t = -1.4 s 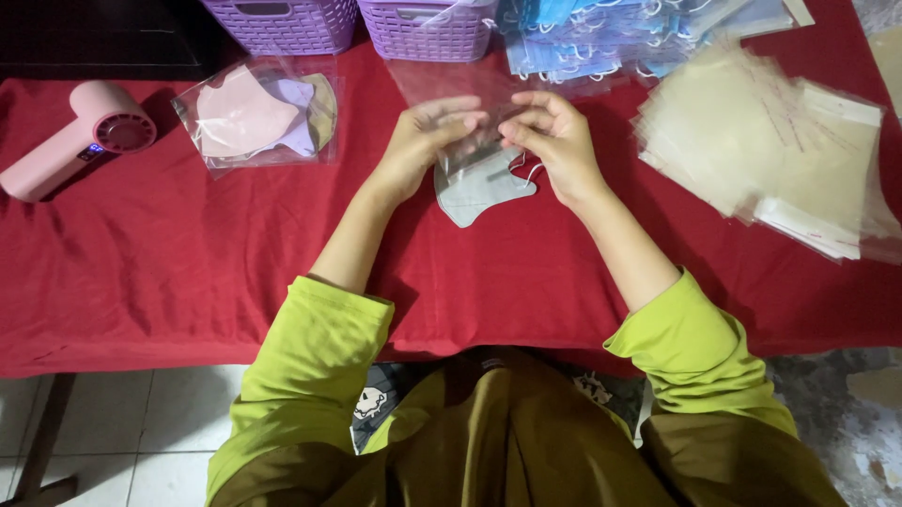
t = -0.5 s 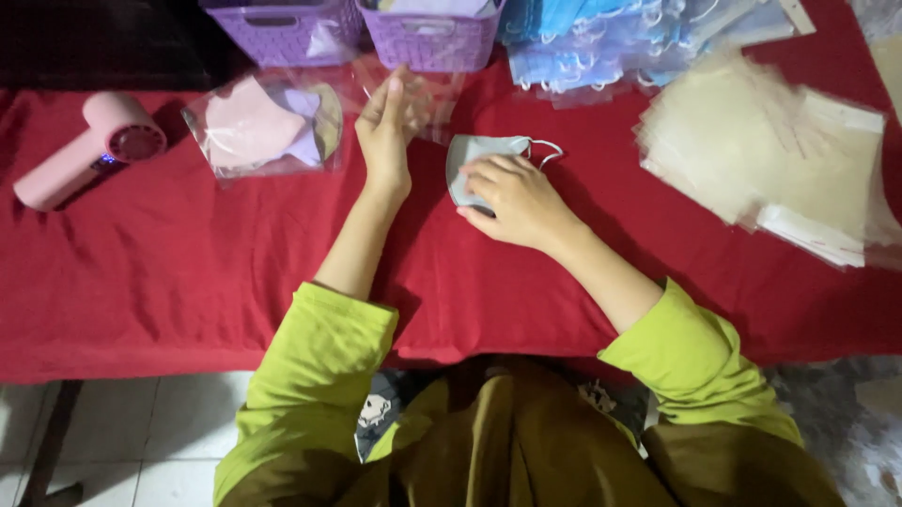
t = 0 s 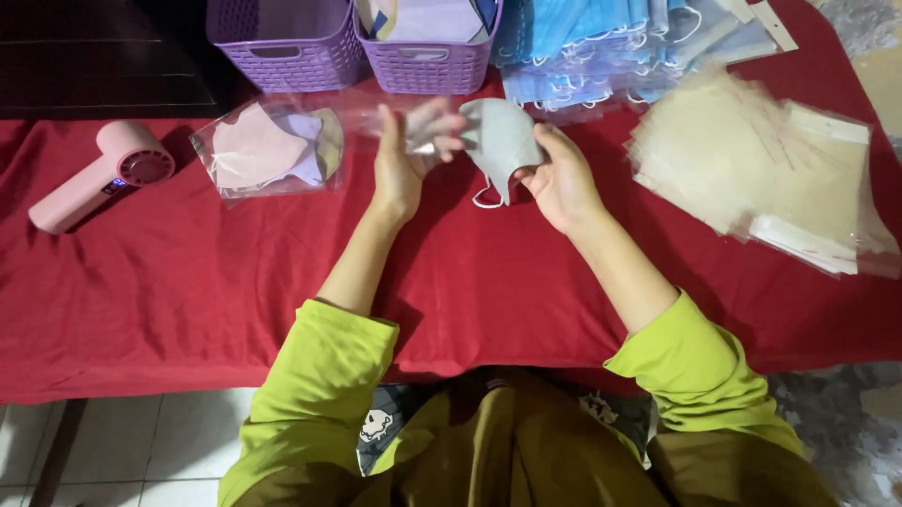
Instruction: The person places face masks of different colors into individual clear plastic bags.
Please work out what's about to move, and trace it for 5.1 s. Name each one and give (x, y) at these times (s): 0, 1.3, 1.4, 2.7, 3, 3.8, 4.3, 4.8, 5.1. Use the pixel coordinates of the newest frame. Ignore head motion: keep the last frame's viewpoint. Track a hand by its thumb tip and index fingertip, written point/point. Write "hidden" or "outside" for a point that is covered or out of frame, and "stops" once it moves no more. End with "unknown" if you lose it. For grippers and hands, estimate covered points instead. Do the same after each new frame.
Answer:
light gray face mask: (500, 141) (487, 114) (491, 121) (494, 164) (484, 146) (573, 90) (551, 101) (522, 127) (510, 127)
clear plastic bag: (402, 127) (438, 130) (440, 142) (426, 142) (406, 152) (438, 177) (427, 168) (432, 160) (447, 152)
left hand: (382, 107)/(448, 105) (456, 134)/(477, 99) (479, 154)/(498, 114) (487, 155)/(470, 105) (463, 141)/(446, 101) (399, 98)/(404, 91) (466, 174)/(459, 142) (458, 152)/(467, 136) (486, 159)/(497, 123)
right hand: (536, 126)/(534, 130) (506, 148)/(503, 134) (525, 133)/(505, 129) (500, 146)/(513, 112) (478, 163)/(469, 154) (554, 110)/(543, 102) (530, 120)/(534, 113) (524, 150)/(540, 91) (508, 153)/(505, 134)

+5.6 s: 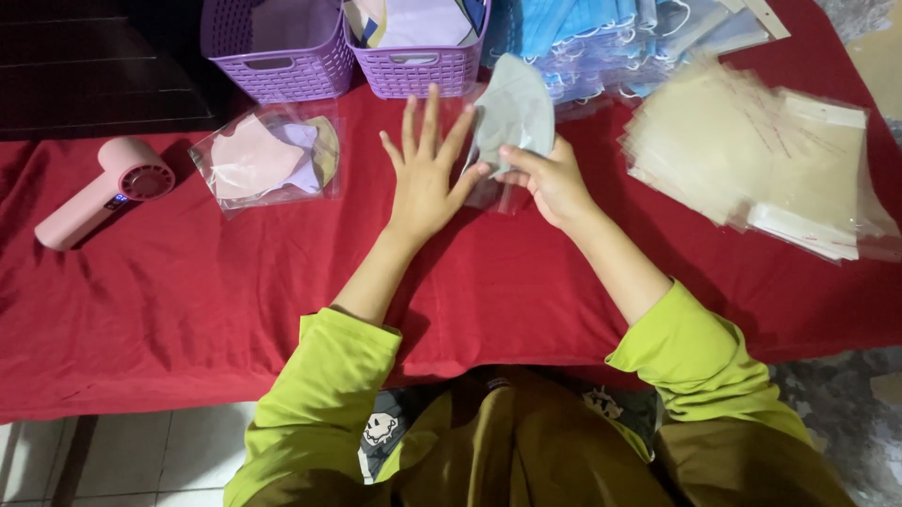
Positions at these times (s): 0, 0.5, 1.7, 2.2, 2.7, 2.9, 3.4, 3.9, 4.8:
light gray face mask: (513, 113) (539, 96) (530, 104) (514, 112) (506, 115) (477, 147) (473, 169) (477, 168) (492, 138)
clear plastic bag: (493, 148) (499, 124) (489, 126) (466, 137) (382, 107) (384, 113) (413, 122) (436, 113) (446, 112)
left hand: (491, 164)/(472, 103) (471, 146)/(478, 144) (478, 153)/(478, 147) (450, 130)/(457, 121) (372, 109)/(374, 95) (385, 109)/(392, 98) (415, 115)/(416, 104) (433, 128)/(443, 110) (438, 129)/(447, 98)
right hand: (503, 150)/(505, 127) (514, 131)/(533, 111) (519, 132)/(528, 118) (509, 137)/(517, 122) (511, 141)/(522, 117) (485, 165)/(491, 134) (476, 185)/(477, 160) (481, 179)/(484, 160) (508, 130)/(500, 138)

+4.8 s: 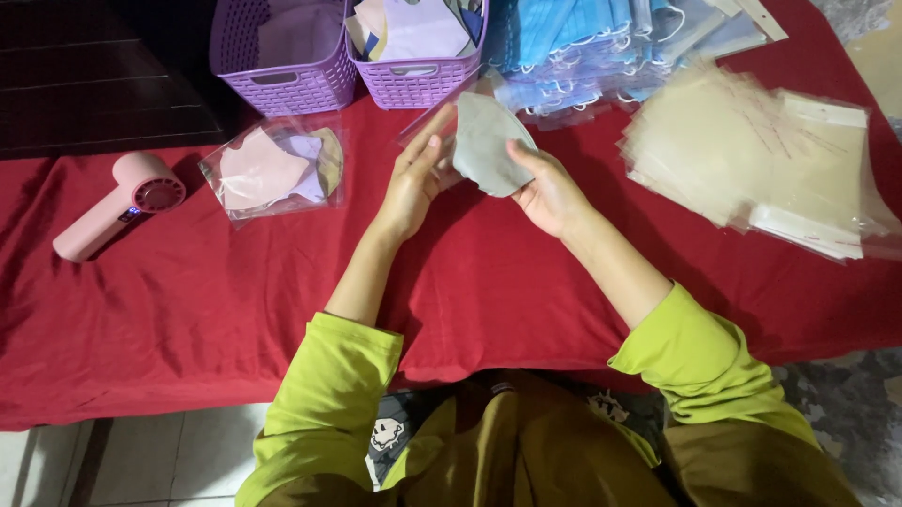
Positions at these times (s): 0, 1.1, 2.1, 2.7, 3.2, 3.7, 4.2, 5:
light gray face mask: (490, 144) (497, 139) (498, 127) (494, 128) (501, 132) (500, 124) (508, 137) (527, 127)
clear plastic bag: (444, 120) (453, 127) (458, 110) (451, 113) (452, 117) (449, 110) (450, 124) (464, 117)
left hand: (437, 136)/(446, 106) (465, 160)/(452, 111) (464, 155)/(446, 103) (467, 158)/(452, 106) (460, 155)/(447, 105) (446, 136)/(453, 108) (450, 134)/(465, 122) (465, 153)/(477, 122)
right hand: (506, 136)/(498, 143) (532, 121)/(519, 127) (493, 151)/(462, 175) (498, 150)/(490, 150) (523, 135)/(459, 174) (499, 161)/(493, 152) (497, 156)/(502, 149) (500, 153)/(519, 135)

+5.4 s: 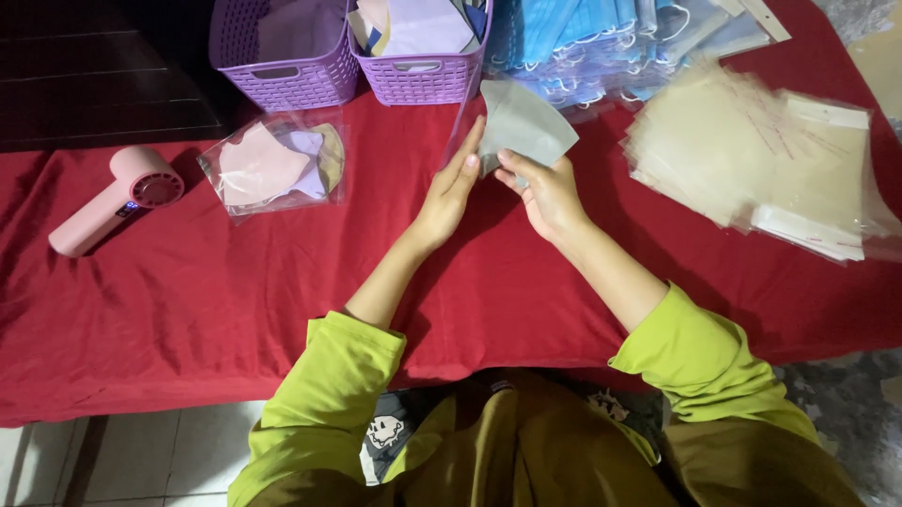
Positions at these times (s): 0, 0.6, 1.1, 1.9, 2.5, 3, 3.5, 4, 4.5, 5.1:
light gray face mask: (524, 124) (521, 125) (528, 125) (508, 128) (500, 149) (484, 131) (486, 121) (484, 116) (491, 110) (497, 104)
clear plastic bag: (465, 113) (469, 112) (476, 115) (460, 122) (442, 147) (426, 142) (437, 138) (445, 128) (456, 128) (470, 123)
left hand: (473, 154)/(482, 118) (483, 156)/(478, 111) (482, 148)/(481, 104) (475, 138)/(463, 106) (476, 155)/(482, 161) (473, 151)/(475, 152) (490, 156)/(487, 152) (482, 141)/(490, 153) (475, 140)/(483, 129) (456, 142)/(472, 134)
right hand: (498, 153)/(513, 136) (491, 159)/(497, 140) (497, 153)/(509, 133) (483, 170)/(478, 145) (489, 164)/(503, 141) (504, 148)/(496, 147) (503, 149)/(495, 147) (498, 151)/(492, 133) (504, 147)/(498, 130) (508, 146)/(504, 125)

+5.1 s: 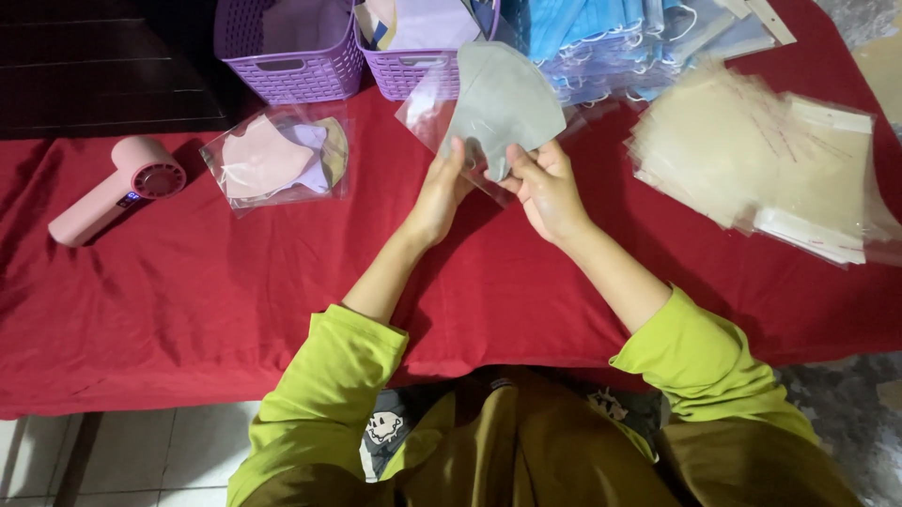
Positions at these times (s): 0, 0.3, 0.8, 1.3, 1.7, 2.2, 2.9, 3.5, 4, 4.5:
light gray face mask: (505, 101) (502, 106) (450, 93) (287, 158) stops
clear plastic bag: (476, 120) (489, 124) (439, 105) (282, 167) stops
lavender face mask: (435, 24) (435, 24) (435, 24) (435, 24) (435, 24) (431, 17) (425, 2) (516, 171) (485, 195) (485, 199)
left hand: (461, 139)/(477, 131) (488, 147)/(497, 135) (421, 116)/(433, 121) (373, 127)/(364, 138) (447, 52)/(438, 32) (432, 51)/(372, 13) outside (505, 166)/(508, 120) (452, 178)/(448, 152) (460, 172)/(453, 148)
right hand: (513, 144)/(509, 123) (508, 147)/(506, 126) (504, 149)/(517, 111) (512, 145)/(513, 126) (539, 123)/(540, 118) (555, 113)/(554, 109) (559, 110)/(557, 109) (529, 129)/(533, 115) (654, 115)/(668, 102) (700, 112)/(702, 111)

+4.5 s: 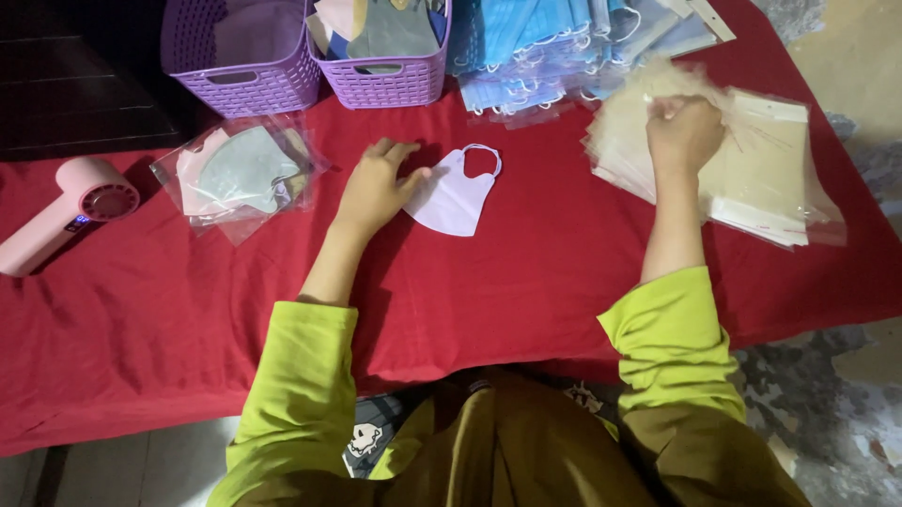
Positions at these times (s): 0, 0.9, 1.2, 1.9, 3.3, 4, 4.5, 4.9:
lavender face mask: (450, 196) (450, 196) (450, 196) (435, 194) (453, 195) (455, 189) (497, 123) (515, 108)
clear plastic bag: (674, 127) (483, 123) (438, 109) (383, 112) (443, 143) (439, 136) (393, 127) (394, 122)
left hand: (427, 173)/(419, 150) (428, 138)/(434, 134) (454, 155)/(451, 139) (387, 121)/(404, 132) (432, 147)/(456, 158) (443, 154)/(454, 151) (394, 123)/(382, 103) (389, 121)/(374, 102)
right hand: (657, 105)/(658, 104) (466, 151)/(463, 133) (470, 144)/(468, 147) (445, 226)/(445, 175) (459, 172)/(489, 128) (460, 169)/(448, 154) (521, 112)/(516, 94) (543, 104)/(545, 82)

